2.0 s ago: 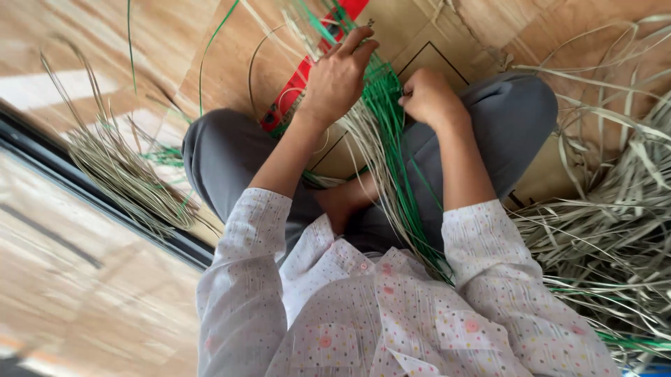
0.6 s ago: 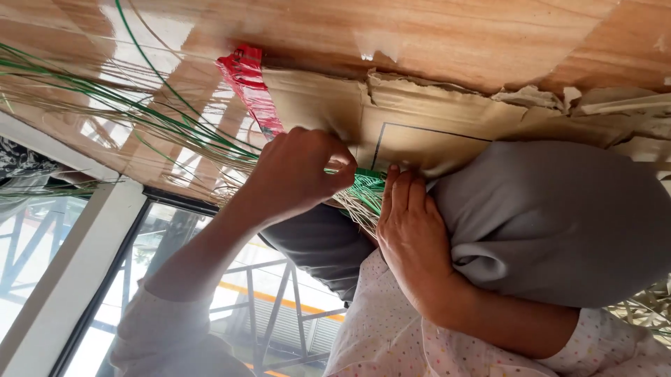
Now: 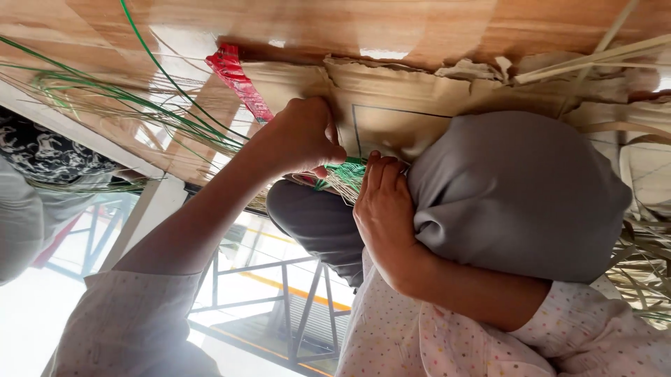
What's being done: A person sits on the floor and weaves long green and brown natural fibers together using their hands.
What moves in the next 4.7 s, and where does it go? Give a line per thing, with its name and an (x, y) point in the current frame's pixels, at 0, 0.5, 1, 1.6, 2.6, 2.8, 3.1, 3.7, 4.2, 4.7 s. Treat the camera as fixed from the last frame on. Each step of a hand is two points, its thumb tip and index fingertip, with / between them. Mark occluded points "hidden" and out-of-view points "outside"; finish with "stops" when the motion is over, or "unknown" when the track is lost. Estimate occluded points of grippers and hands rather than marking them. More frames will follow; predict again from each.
green and tan fiber weaving: (346, 175) (349, 177) (350, 182) (343, 182) (341, 178) (343, 179) (340, 181) (330, 154) (413, 118) (405, 120)
left hand: (347, 162)/(333, 159) (357, 168)/(344, 164) (365, 166)/(354, 164) (346, 169)/(346, 160) (334, 159)/(345, 152) (337, 160)/(344, 149) (335, 161)/(350, 148) (288, 167)/(283, 148) (389, 119)/(386, 103) (394, 92)/(385, 92)
right hand: (371, 188)/(378, 156) (370, 189)/(379, 155) (371, 188)/(377, 156) (373, 190)/(378, 155) (378, 189)/(381, 155) (379, 192)/(381, 157) (374, 189)/(379, 156) (311, 127)/(309, 101) (417, 110)/(411, 82) (400, 123)/(386, 91)

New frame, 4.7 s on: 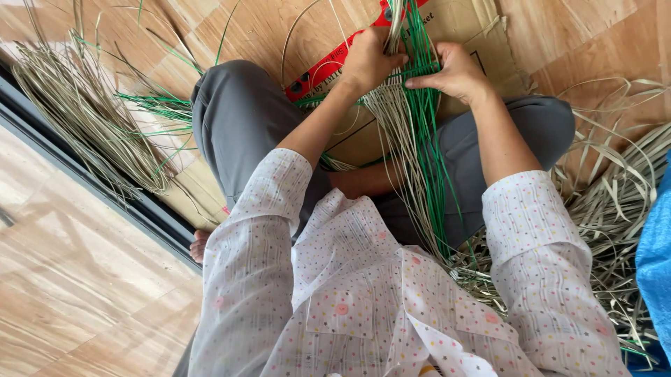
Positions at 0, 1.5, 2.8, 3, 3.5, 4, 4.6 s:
left hand: (403, 60)/(398, 55) outside (420, 66)/(396, 39) (433, 63)/(414, 39) (429, 59)/(411, 51) stops
right hand: (406, 85)/(403, 54) (420, 53)/(421, 46) (442, 66)/(442, 69) (434, 74)/(432, 76) (433, 35)/(439, 35) (436, 71)/(433, 80) (433, 63)/(436, 77)

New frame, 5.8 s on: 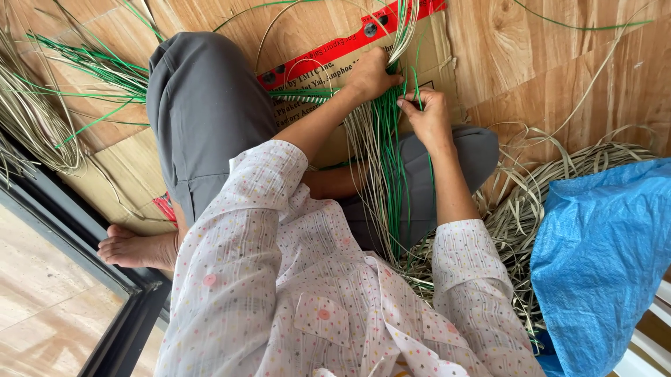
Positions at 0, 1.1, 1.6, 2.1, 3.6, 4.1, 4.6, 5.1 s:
left hand: (403, 80)/(384, 70) (405, 51)/(395, 53) unknown
right hand: (398, 100)/(401, 103) (414, 93)/(415, 92) (478, 191)/(480, 191) (433, 299)/(422, 303) (391, 103)/(395, 104) (387, 105)/(394, 114) (408, 83)/(408, 84) (421, 75)/(412, 73)

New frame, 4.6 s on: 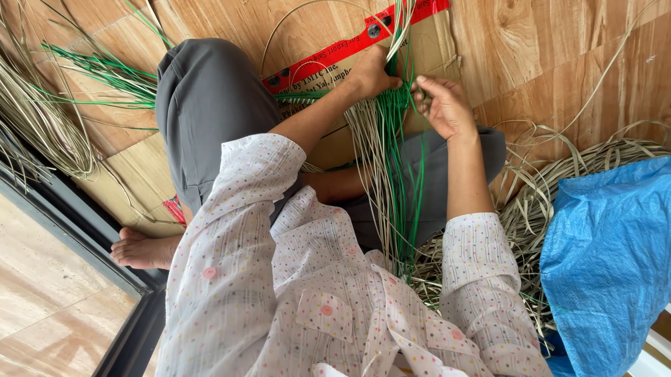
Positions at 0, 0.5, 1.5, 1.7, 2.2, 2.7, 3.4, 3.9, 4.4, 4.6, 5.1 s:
right hand: (414, 82)/(414, 83) (427, 74)/(419, 72) (423, 73)/(405, 81) (435, 80)/(415, 79) (415, 99)/(417, 122) (402, 92)/(403, 92) (395, 92)/(399, 102) (397, 94)/(397, 100) (406, 87)/(404, 94) (401, 109)/(401, 108) (400, 119)/(405, 123)

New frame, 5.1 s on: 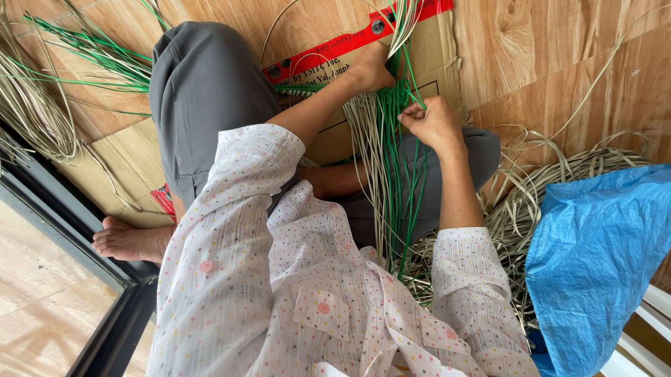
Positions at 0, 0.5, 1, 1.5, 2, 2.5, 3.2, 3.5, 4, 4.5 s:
left hand: (394, 87)/(385, 70) (394, 86)/(386, 68) (396, 86)/(388, 59) (398, 86)/(393, 71) (403, 83)/(390, 67) (396, 84)/(391, 70) (388, 85)/(387, 64) (391, 84)/(389, 56) (386, 82)/(386, 68) (393, 82)/(385, 66)
right hand: (401, 118)/(406, 123) (412, 120)/(404, 124) (407, 84)/(402, 89) (400, 72)/(404, 79) (403, 94)/(398, 91) (396, 98)/(397, 112) (403, 73)/(405, 62) (408, 67)/(406, 61) (403, 65)/(402, 82) (395, 93)/(391, 106)

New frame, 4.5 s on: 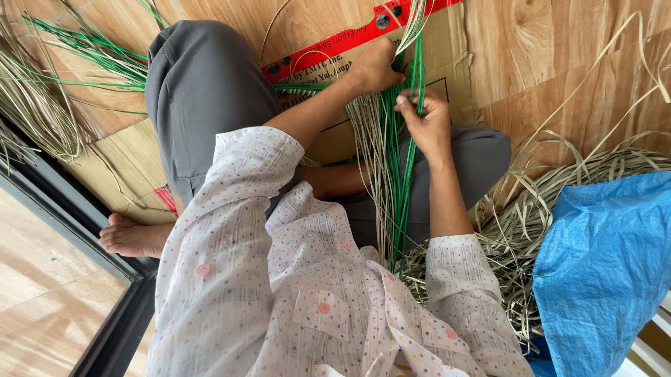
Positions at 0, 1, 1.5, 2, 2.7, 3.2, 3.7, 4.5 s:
left hand: (402, 80)/(393, 64) (391, 84)/(391, 59) (387, 84)/(390, 72) (402, 81)/(389, 63) (390, 84)/(383, 54) (391, 84)/(385, 55) (388, 85)/(386, 63) (399, 82)/(388, 64)
right hand: (402, 95)/(398, 108) (398, 90)/(402, 99) (402, 82)/(400, 92) (395, 99)/(398, 109) (393, 96)/(396, 108) (400, 86)/(399, 99) (392, 75)/(396, 70) (394, 96)/(387, 102)

